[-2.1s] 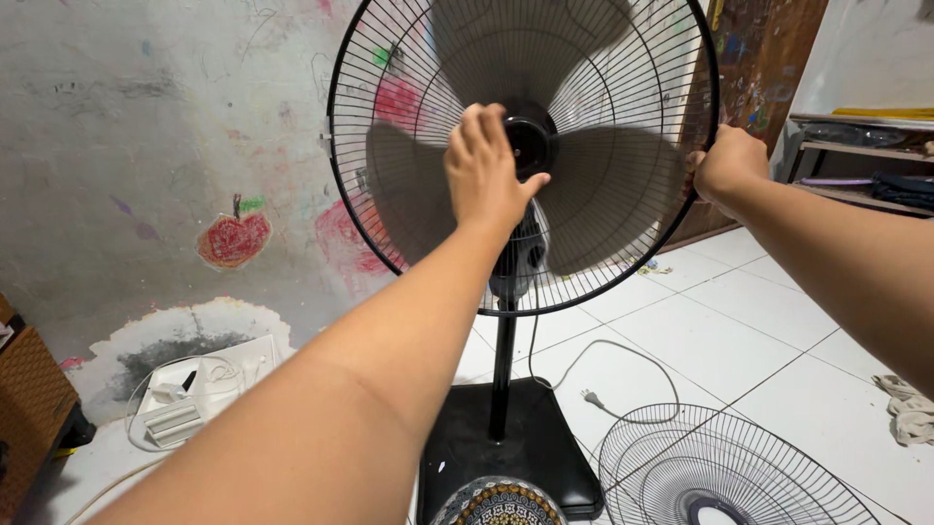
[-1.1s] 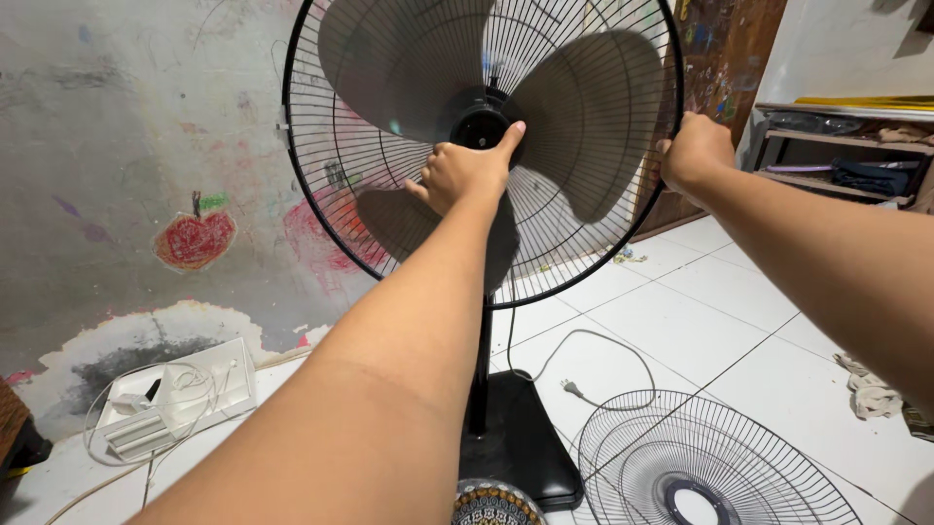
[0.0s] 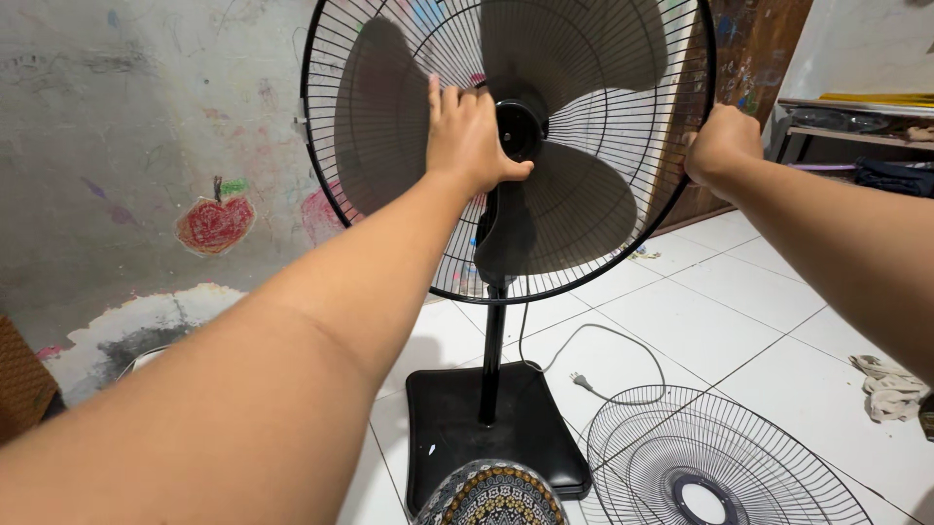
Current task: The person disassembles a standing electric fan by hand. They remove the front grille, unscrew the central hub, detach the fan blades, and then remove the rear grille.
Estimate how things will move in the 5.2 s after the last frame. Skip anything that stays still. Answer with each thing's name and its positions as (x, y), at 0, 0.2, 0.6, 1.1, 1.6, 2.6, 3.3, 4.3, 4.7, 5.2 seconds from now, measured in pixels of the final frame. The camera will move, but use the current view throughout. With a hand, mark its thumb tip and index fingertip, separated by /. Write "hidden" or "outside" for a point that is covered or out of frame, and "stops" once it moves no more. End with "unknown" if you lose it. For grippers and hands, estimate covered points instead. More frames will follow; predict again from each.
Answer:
left hand: (528, 169)/(479, 103) (517, 175)/(492, 92) (523, 170)/(486, 79) (536, 148)/(461, 103) (542, 146)/(509, 82) (532, 116)/(405, 114) (549, 134)/(477, 88) (544, 147)/(437, 60) (537, 143)/(430, 81) (550, 124)/(430, 115)

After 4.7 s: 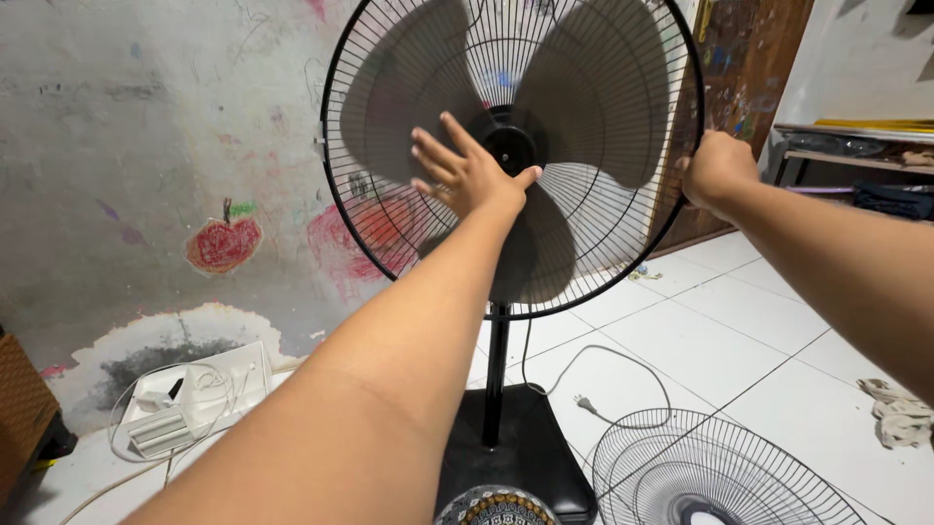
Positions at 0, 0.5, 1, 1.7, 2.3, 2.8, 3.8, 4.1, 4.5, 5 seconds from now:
left hand: (537, 170)/(435, 112) (550, 152)/(434, 144) (540, 175)/(460, 130) (526, 193)/(492, 110) (530, 148)/(436, 175) (523, 114)/(492, 199) (548, 162)/(482, 112) (549, 174)/(498, 104) (545, 181)/(513, 107) (486, 202)/(467, 196)
right hand: (680, 163)/(695, 158) (684, 164)/(705, 155) (684, 166)/(702, 155) (685, 164)/(704, 165) (685, 166)/(707, 162) (685, 159)/(702, 160) (687, 163)/(705, 164) (685, 164)/(703, 172) (688, 165)/(710, 158) (588, 154)/(617, 158)

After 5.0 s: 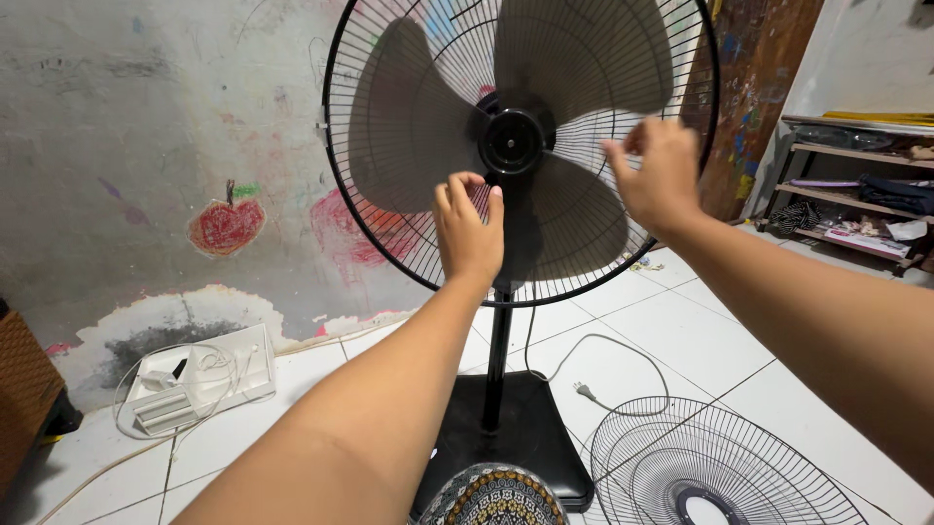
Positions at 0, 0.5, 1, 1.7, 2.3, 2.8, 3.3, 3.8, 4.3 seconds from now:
three-blade fan propeller: (511, 141) (521, 141) (522, 144) (522, 145) (525, 147) (539, 158) (537, 157) (527, 168) (540, 191)
left hand: (499, 192)/(479, 185) (519, 132)/(472, 95) (516, 146)/(486, 125) (518, 146)/(486, 127) (520, 149)/(484, 132) (494, 134)/(499, 139) (508, 128)/(503, 135) (504, 141)/(504, 150) (484, 166)/(484, 170)
right hand: (603, 146)/(632, 151) (530, 158)/(556, 143) (523, 150)/(557, 141) (521, 152)/(558, 142) (523, 155)/(556, 153) (536, 169)/(571, 146) (535, 167)/(571, 147) (527, 178)/(561, 146) (538, 201)/(570, 179)

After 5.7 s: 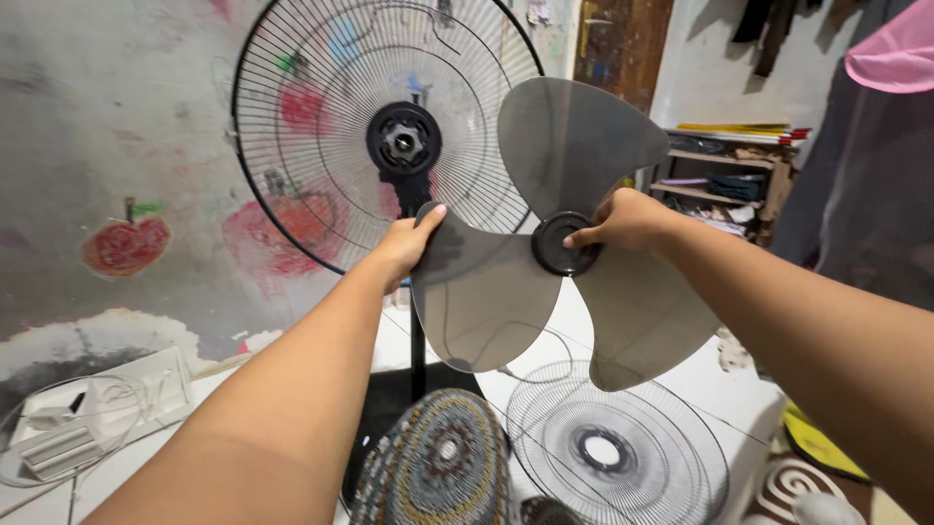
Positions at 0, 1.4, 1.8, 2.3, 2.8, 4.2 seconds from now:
three-blade fan propeller: (565, 244) (602, 386) (587, 402) (599, 419) (610, 420) (586, 422)
left hand: (440, 204)/(448, 230) (495, 369)/(490, 362) (482, 406)/(482, 393) (503, 427)/(500, 420) (506, 418)/(506, 412) (482, 316)/(484, 306)
right hand: (572, 249)/(605, 242) (697, 433)/(693, 432) (674, 467)/(668, 462) (676, 486)/(672, 485) (675, 486)/(675, 492) (606, 366)/(621, 381)

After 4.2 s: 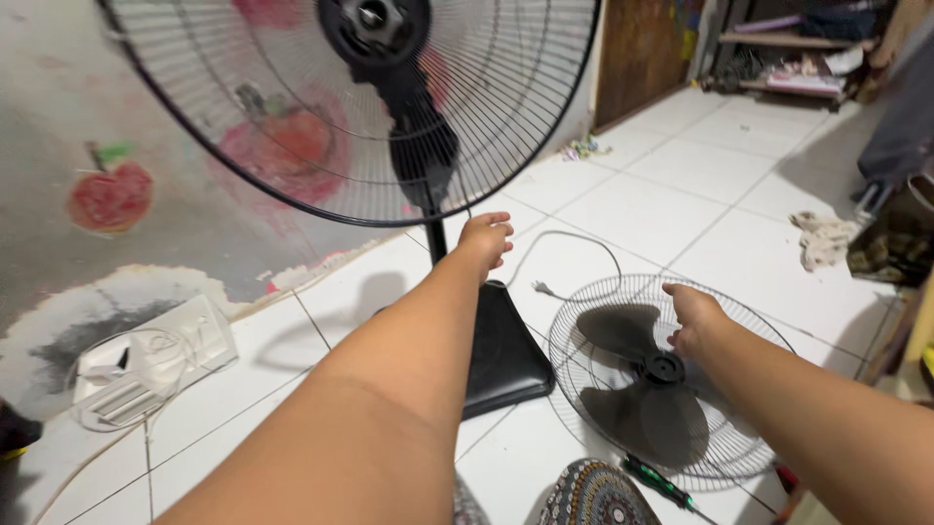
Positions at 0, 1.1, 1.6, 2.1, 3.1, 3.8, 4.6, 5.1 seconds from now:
black-rimmed rear fan grille: (372, 26) (397, 10) (423, 17) (421, 11) (427, 20) (409, 2) stops
gray grille lock nut: (372, 17) (372, 17) (372, 17) (372, 17) (372, 17) outside stops
left hand: (507, 231)/(510, 218) (270, 179)/(260, 159) (274, 159)/(282, 166) (255, 161)/(270, 175) (252, 182)/(264, 197) (297, 85)/(246, 30) (372, 80)/outside (380, 90)/outside
right hand: (665, 287)/(681, 302) (561, 131)/(581, 107) (587, 146)/(589, 118) (594, 135)/(605, 128) (610, 147)/(634, 131) (398, 3)/outside (396, 44)/outside (400, 55)/outside

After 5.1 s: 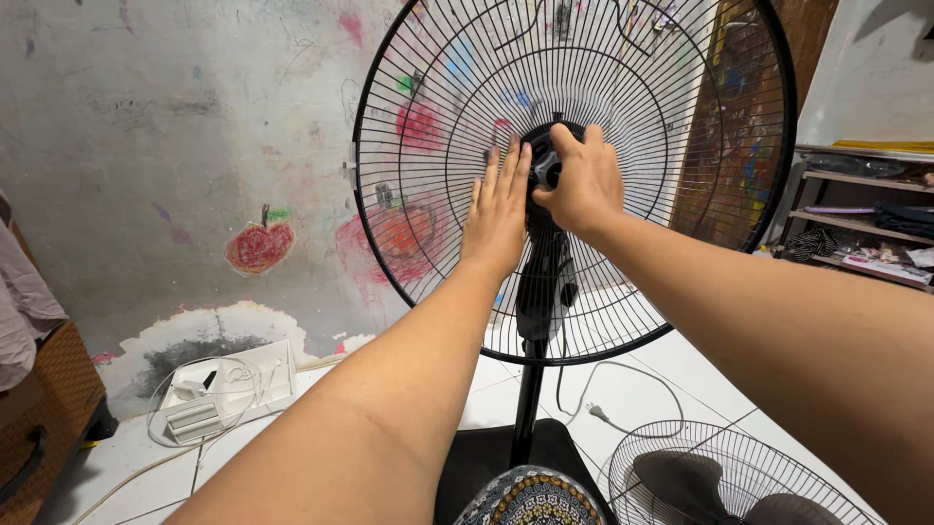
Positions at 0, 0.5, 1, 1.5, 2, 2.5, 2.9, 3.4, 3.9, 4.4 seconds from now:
gray grille lock nut: (553, 172) (563, 178) (561, 177) (538, 175) (543, 179) (535, 180) (532, 180) (537, 179) stops
left hand: (514, 216)/(526, 144) (511, 187)/(514, 138) (419, 158)/(386, 101) (372, 180)/(393, 191) (377, 180)/(399, 192) (379, 180)/(402, 190) (383, 179)/(402, 190) (382, 179)/(402, 190) (376, 179)/(400, 191) (374, 182)/(396, 192)
right hand: (538, 197)/(554, 146) (550, 198)/(570, 155) (551, 193)/(579, 153) (552, 196)/(546, 149) (550, 196)/(553, 161) (546, 194)/(549, 158) stops

